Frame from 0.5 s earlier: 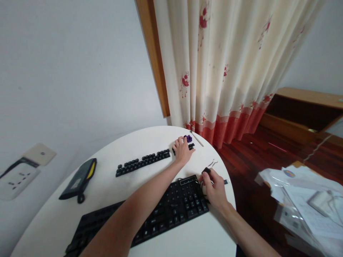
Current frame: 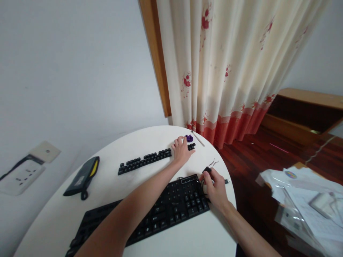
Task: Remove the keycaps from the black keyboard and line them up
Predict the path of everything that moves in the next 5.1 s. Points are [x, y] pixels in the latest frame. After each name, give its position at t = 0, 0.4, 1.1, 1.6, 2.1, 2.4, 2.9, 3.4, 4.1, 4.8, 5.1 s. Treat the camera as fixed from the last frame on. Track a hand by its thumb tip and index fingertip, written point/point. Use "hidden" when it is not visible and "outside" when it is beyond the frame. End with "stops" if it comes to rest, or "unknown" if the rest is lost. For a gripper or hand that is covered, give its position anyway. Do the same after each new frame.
wire keycap puller with black handle: [207, 170] [207, 170] [208, 169] [202, 170] [198, 176] [200, 186] [201, 183] [200, 179] [201, 178] [197, 182] [203, 175]
left hand: [194, 149]/[188, 138] [192, 150]/[186, 139] [192, 149]/[187, 138] [189, 188]/[199, 185] [188, 191]/[197, 189] [188, 193]/[196, 188] [190, 192]/[198, 188] [198, 195]/[196, 187] [200, 197]/[197, 190] [193, 190]/[196, 193] [198, 196]/[197, 183]
right hand: [205, 173]/[202, 180] [204, 172]/[201, 180] [205, 171]/[204, 177] [199, 172]/[200, 178] [196, 180]/[202, 186] [199, 191]/[202, 196] [199, 184]/[204, 191] [198, 181]/[198, 187] [199, 182]/[198, 190] [196, 185]/[194, 190] [201, 178]/[200, 184]

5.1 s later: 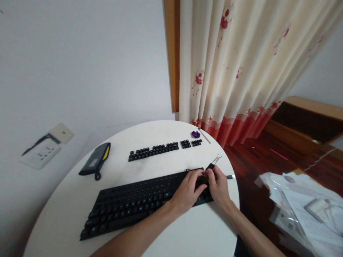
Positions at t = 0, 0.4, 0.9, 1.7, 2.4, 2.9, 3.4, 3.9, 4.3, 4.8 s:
wire keycap puller with black handle: [211, 167] [209, 168] [225, 162] [221, 164] [220, 164] [224, 165] [216, 164] [183, 160] [135, 177] [135, 189]
black keyboard: [150, 198] [150, 198] [150, 198] [150, 198] [150, 198] [150, 198] [157, 199] [178, 195] [175, 196] [175, 196]
long black keycap: hidden hidden [206, 157] [203, 145] [202, 143] [203, 147] stops
left hand: [205, 186]/[205, 174] [202, 185]/[209, 179] [208, 164]/[207, 156] [207, 148]/[203, 138] [207, 146]/[203, 136] [137, 157]/[140, 156] [95, 199]/[107, 187] [127, 190]/[132, 177] [129, 183]/[131, 186] [117, 227]/[121, 213]
right hand: [209, 170]/[207, 175] [207, 172]/[209, 180] [223, 163]/[219, 167] [219, 165]/[216, 171] [219, 166]/[216, 170] [221, 167]/[218, 168] [213, 165]/[210, 164] [180, 162]/[178, 162] [134, 179]/[138, 186] [132, 192]/[136, 200]

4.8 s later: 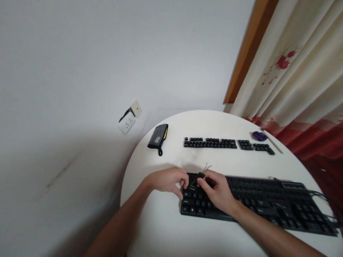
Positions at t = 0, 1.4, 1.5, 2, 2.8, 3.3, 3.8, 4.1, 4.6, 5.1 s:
wire keycap puller with black handle: [200, 176] [208, 166] [208, 167] [201, 180] [201, 187] [199, 192] [196, 194] [193, 197] [192, 194] [199, 192]
left hand: [185, 204]/[184, 191] [189, 205]/[193, 195] [188, 204]/[193, 195] [187, 193]/[187, 188] [192, 193]/[189, 195] [189, 193]/[188, 196] [186, 193]/[187, 195] [182, 195]/[185, 194] [181, 192]/[184, 195] [184, 206]/[188, 194]
right hand: [199, 178]/[201, 186] [205, 167]/[204, 176] [204, 167]/[204, 175] [198, 183]/[199, 187] [195, 193]/[195, 192] [193, 199]/[192, 196] [189, 201]/[188, 197] [188, 205]/[187, 200] [186, 200]/[185, 199] [194, 195]/[191, 195]

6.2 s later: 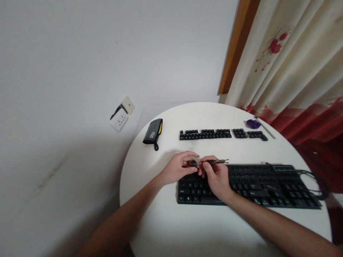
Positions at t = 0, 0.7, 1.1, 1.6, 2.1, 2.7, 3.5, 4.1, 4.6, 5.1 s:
wire keycap puller with black handle: [209, 163] [209, 160] [207, 163] [208, 161] [207, 163] [207, 164] [206, 164] [205, 164] [206, 162] [196, 173]
wide black keycap: [192, 163] [192, 162] [191, 163] [179, 149] [182, 145] [183, 144] stops
left hand: [199, 172]/[200, 158] [196, 168]/[198, 152] [198, 173]/[199, 153] [184, 151]/[182, 147] [183, 148]/[182, 144] [184, 146]/[180, 140] [183, 143]/[178, 140] [183, 143]/[178, 140] [183, 144]/[178, 140] [192, 156]/[192, 156]
right hand: [203, 161]/[201, 162] [205, 159]/[202, 160] [203, 163]/[200, 161] [205, 160]/[202, 159] [202, 162]/[199, 162] [202, 163]/[199, 163] [202, 163]/[199, 163] [201, 164]/[198, 163] [203, 161]/[199, 160] [194, 175]/[190, 177]

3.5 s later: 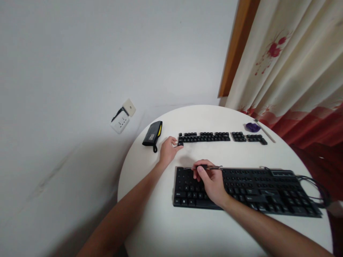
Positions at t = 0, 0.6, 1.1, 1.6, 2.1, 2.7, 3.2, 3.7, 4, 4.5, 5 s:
wire keycap puller with black handle: [202, 167] [201, 167] [202, 166] [192, 176] [188, 182] [193, 171] [205, 159] stops
small black keycap: hidden hidden hidden hidden hidden [184, 178] [194, 167] [197, 168] [191, 155] [187, 146] [186, 146]
left hand: [181, 146]/[176, 142] [182, 146]/[177, 143] [181, 146]/[177, 143] [190, 159]/[190, 159] [186, 187]/[185, 185] [188, 193]/[186, 186] [193, 169]/[198, 163] [196, 169]/[200, 167] [194, 157]/[194, 153] [190, 149]/[190, 146] [189, 148]/[186, 138]
right hand: [198, 167]/[195, 166] [197, 167]/[194, 167] [199, 164]/[196, 164] [190, 179]/[186, 180] [187, 187]/[183, 190] [190, 174]/[190, 183] [203, 160]/[199, 165] [204, 159]/[201, 165] stops

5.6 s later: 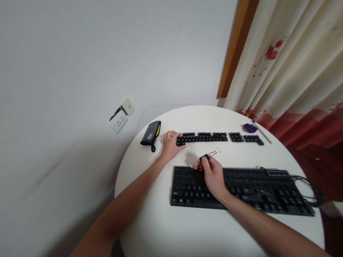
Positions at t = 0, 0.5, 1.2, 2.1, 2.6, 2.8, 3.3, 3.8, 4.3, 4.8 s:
wire keycap puller with black handle: [205, 158] [205, 158] [208, 161] [201, 172] [198, 175] [195, 176] [193, 178] [206, 163] [211, 158] [214, 156]
small black keycap: hidden hidden hidden [190, 184] [190, 184] [191, 182] [193, 177] [195, 172] [201, 165] [193, 146]
left hand: [184, 146]/[182, 135] [183, 147]/[180, 134] [179, 146]/[175, 133] [182, 147]/[177, 133] [182, 146]/[177, 133] [182, 144]/[177, 132] [192, 160]/[193, 162] [194, 180]/[197, 170] [201, 167]/[206, 165] [195, 151]/[195, 147]
right hand: [203, 157]/[197, 165] [204, 157]/[198, 164] [206, 161]/[202, 167] [198, 174]/[197, 179] [196, 178]/[194, 181] [193, 180]/[191, 182] [190, 183]/[192, 189] [204, 164]/[202, 173] [210, 159]/[206, 164] [211, 156]/[208, 165]

